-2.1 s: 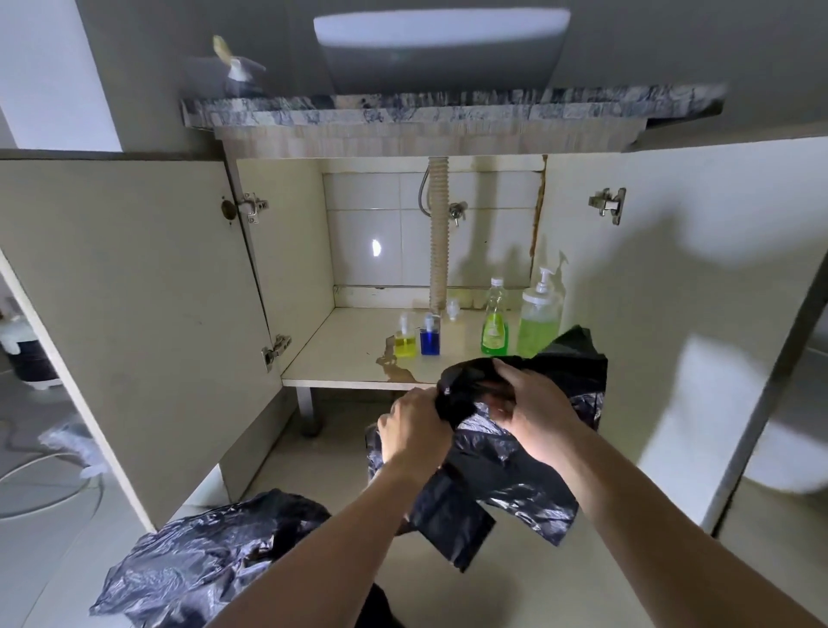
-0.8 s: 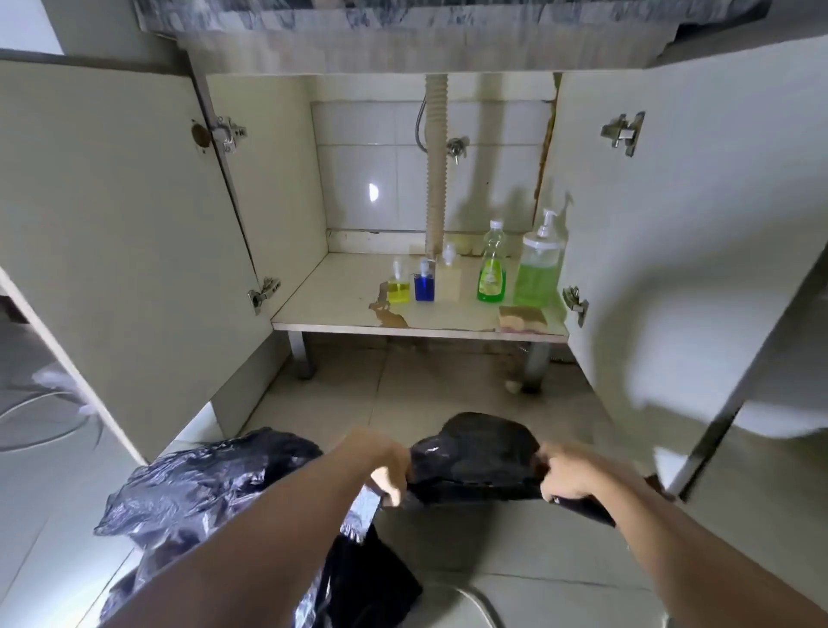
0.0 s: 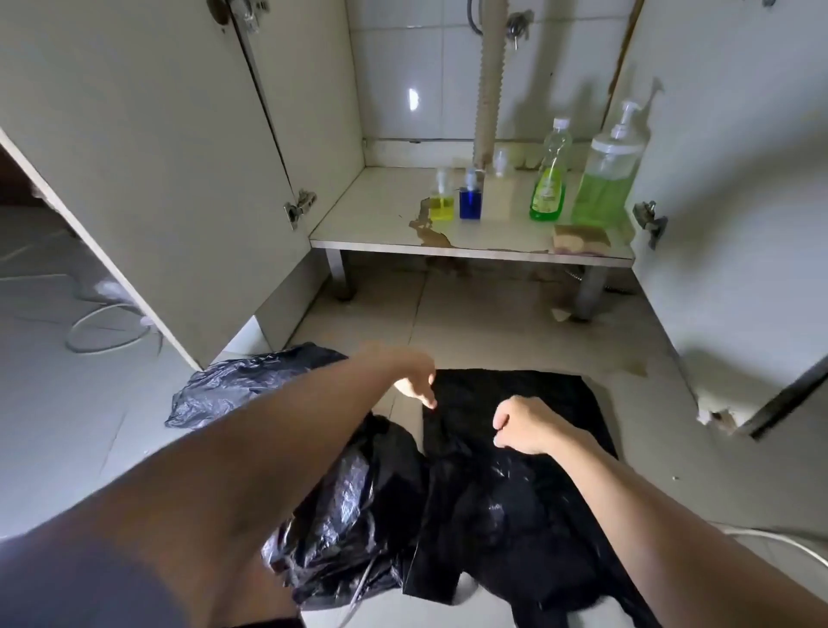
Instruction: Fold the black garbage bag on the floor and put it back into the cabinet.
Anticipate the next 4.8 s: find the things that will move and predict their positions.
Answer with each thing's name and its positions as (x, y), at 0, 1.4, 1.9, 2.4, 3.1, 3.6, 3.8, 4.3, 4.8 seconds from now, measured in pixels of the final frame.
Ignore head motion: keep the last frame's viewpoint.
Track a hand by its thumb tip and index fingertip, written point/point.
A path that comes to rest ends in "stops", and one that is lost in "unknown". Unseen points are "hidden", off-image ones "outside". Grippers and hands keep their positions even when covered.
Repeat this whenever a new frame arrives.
black garbage bag: (330, 486) (314, 392) (484, 236) (514, 305) (555, 377) (620, 348) (612, 331) (546, 347) (539, 320)
left hand: (437, 404)/(425, 383) (313, 247)/(291, 242) (420, 190)/(395, 216) (489, 272)/(492, 288) (506, 331)/(514, 324) (518, 384)/(496, 310) (470, 336)/(476, 328) (445, 265)/(444, 265) (457, 289)/(459, 276)
right hand: (501, 443)/(504, 436) (372, 282)/(370, 303) (597, 174)/(594, 196) (589, 365)/(621, 362) (600, 310)/(597, 304) (655, 242)/(658, 265) (627, 241)/(645, 267) (648, 303)/(651, 305) (677, 318)/(680, 324)

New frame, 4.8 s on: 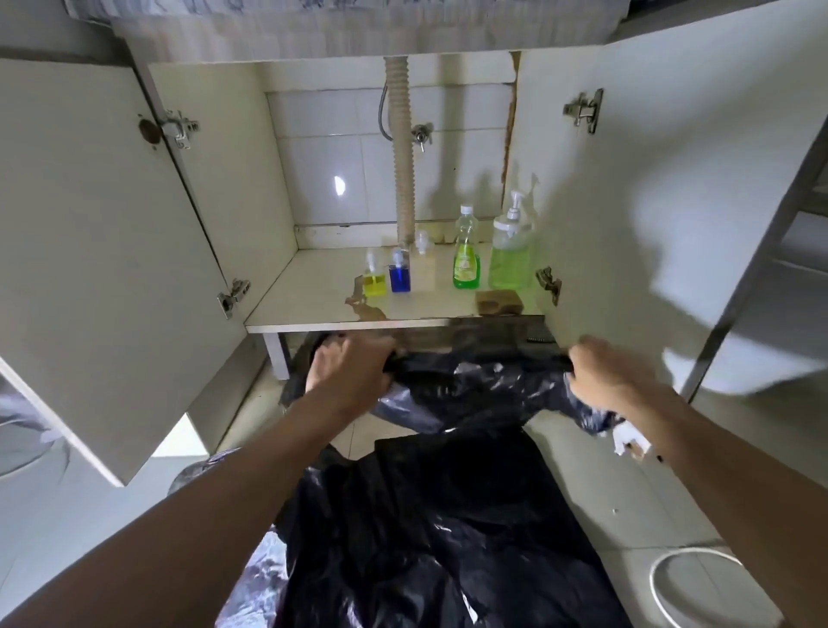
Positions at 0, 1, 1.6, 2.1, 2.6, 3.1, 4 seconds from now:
black garbage bag: (466, 386) (460, 566) (433, 489) (433, 489) (433, 489) (433, 489) hidden
black garbage bag: (246, 557) (246, 557) (193, 581) (122, 536) (265, 364) (449, 378) (477, 403)
left hand: (393, 364)/(394, 352) (427, 521)/(413, 500) (239, 521)/(228, 502) (235, 418)/(218, 450) (329, 317)/(330, 326) (473, 316)/(465, 320) (464, 357)/(474, 349)
right hand: (579, 367)/(582, 371) (519, 534)/(525, 557) (273, 562)/(299, 560) (240, 450)/(253, 458) (385, 332)/(377, 338) (489, 307)/(500, 226) (508, 382)/(496, 353)

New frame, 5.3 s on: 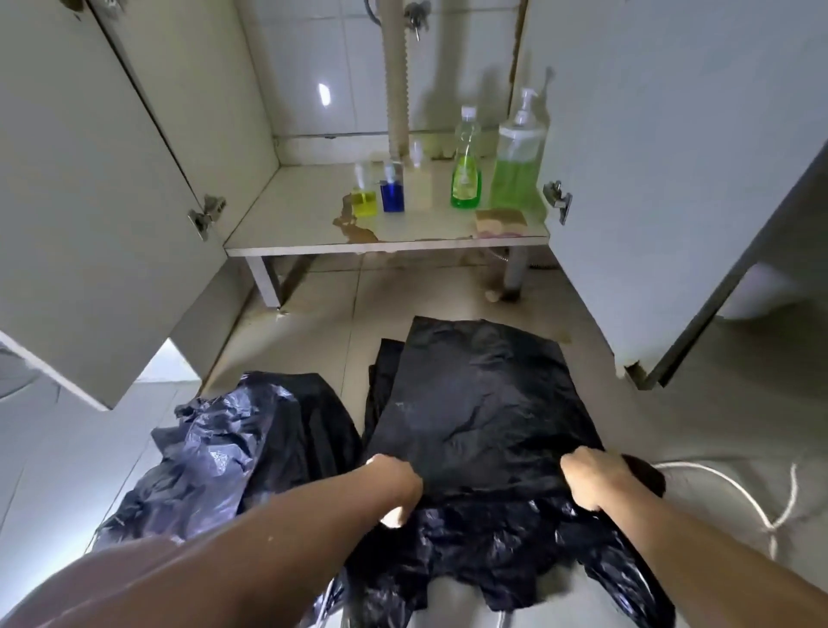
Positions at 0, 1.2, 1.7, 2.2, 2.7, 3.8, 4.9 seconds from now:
black garbage bag: (485, 434) (465, 407) (465, 407) (465, 407) (465, 407) hidden hidden
black garbage bag: (239, 453) (217, 521) (209, 531) (298, 261) (462, 270) (472, 350) (469, 425)
left hand: (387, 511)/(399, 492) (239, 542)/(226, 523) (233, 476)/(238, 466) (266, 244)/(274, 280) (428, 169)/(437, 166) (411, 247)/(403, 252) (379, 499)/(373, 487)
right hand: (594, 485)/(581, 482) (261, 499)/(274, 515) (256, 443)/(257, 461) (348, 139)/(316, 144) (555, 257)/(572, 271) (513, 305)/(537, 293) (569, 447)/(548, 439)

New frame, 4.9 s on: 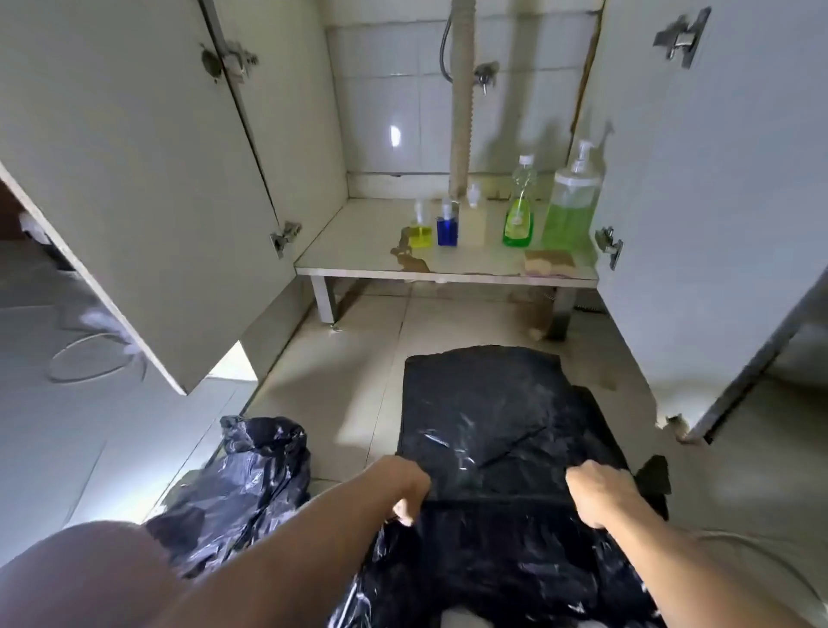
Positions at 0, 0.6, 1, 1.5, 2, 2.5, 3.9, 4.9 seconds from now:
black garbage bag: (498, 453) (465, 468) stops
black garbage bag: (239, 492) (239, 492) (226, 526) (243, 516) (228, 453) (325, 363) (468, 330) (466, 315)
left hand: (404, 513)/(401, 501) (375, 424)/(371, 399) (257, 457)/(255, 438) (186, 544)/(176, 538) (245, 365)/(264, 358) (424, 284)/(446, 287) (367, 231)/(380, 223) (420, 291)/(432, 259)
right hand: (600, 492)/(579, 482) (464, 425)/(462, 427) (323, 433)/(322, 432) (321, 547)/(320, 546) (319, 373)/(321, 314) (461, 306)/(450, 297) (546, 403)/(535, 352) (522, 265)/(523, 267)

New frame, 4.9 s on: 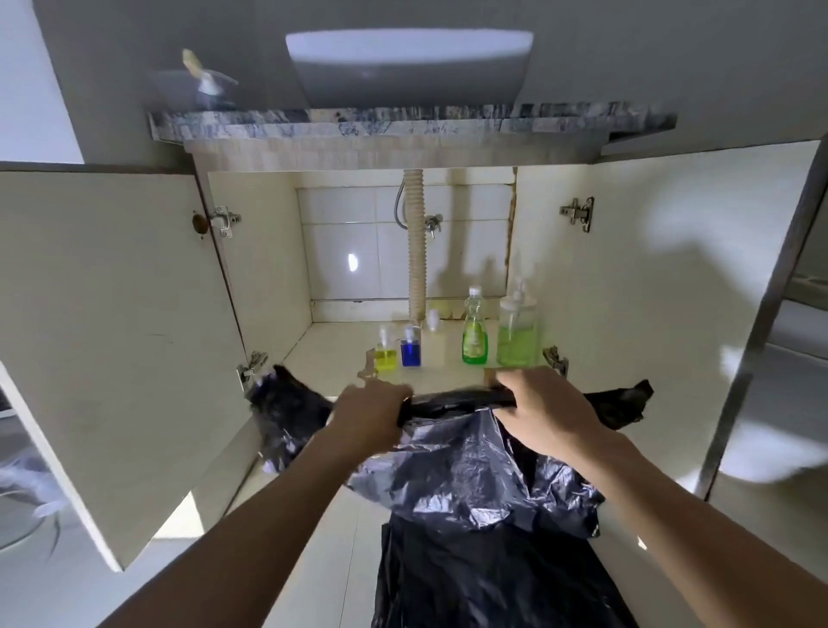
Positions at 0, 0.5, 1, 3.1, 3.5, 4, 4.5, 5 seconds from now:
black garbage bag: (459, 460) (479, 479) (486, 521) outside outside (480, 626) (475, 598) (483, 601)
left hand: (402, 425)/(409, 392) (411, 399)/(408, 399) (405, 566)/(416, 557) outside outside outside (361, 580)/(362, 612) (401, 589)/(365, 567)
right hand: (494, 398)/(496, 399) (586, 405)/(573, 396) (619, 535)/(621, 537) outside outside unknown

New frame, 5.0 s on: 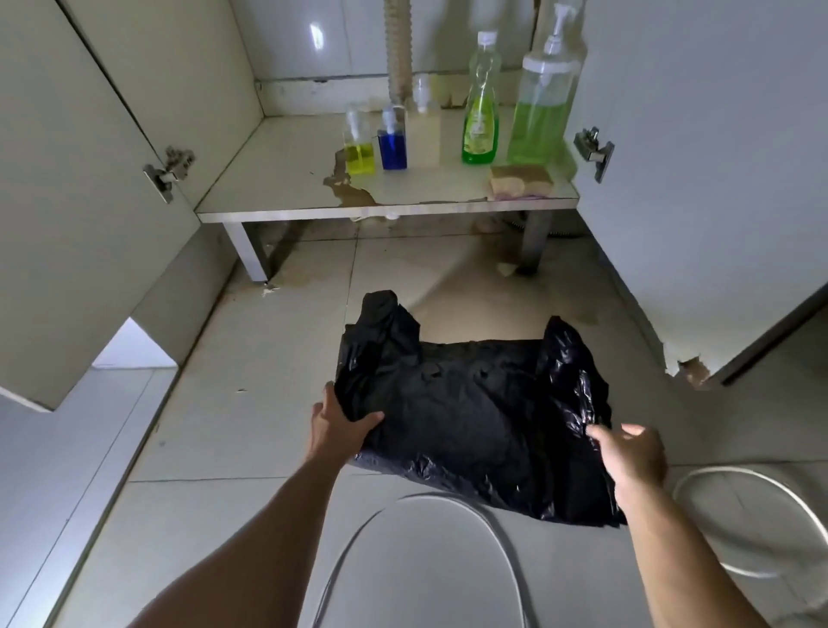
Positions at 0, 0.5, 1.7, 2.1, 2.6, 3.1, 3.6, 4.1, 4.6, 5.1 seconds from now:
black garbage bag: (472, 421) (474, 426) (394, 417) (396, 426) (373, 356) (301, 158) (216, 60) (240, 93) (247, 108) (244, 66)
left hand: (383, 414)/(345, 393) (371, 397)/(338, 364) (364, 420)/(321, 399) (367, 443)/(355, 450) (350, 379)/(350, 381) (268, 186)/(283, 203) (150, 18)/(182, 86) (206, 112)/(192, 107) (235, 157)/(226, 138) (196, 107)/(187, 101)
right hand: (586, 429)/(616, 435) (568, 481)/(590, 493) (344, 486)/(347, 452) (455, 446)/(469, 436) (421, 380)/(416, 374) (342, 204)/(348, 210) (284, 129)/(286, 121) (280, 134)/(294, 135) (273, 132)/(305, 134) (266, 84)/(288, 76)

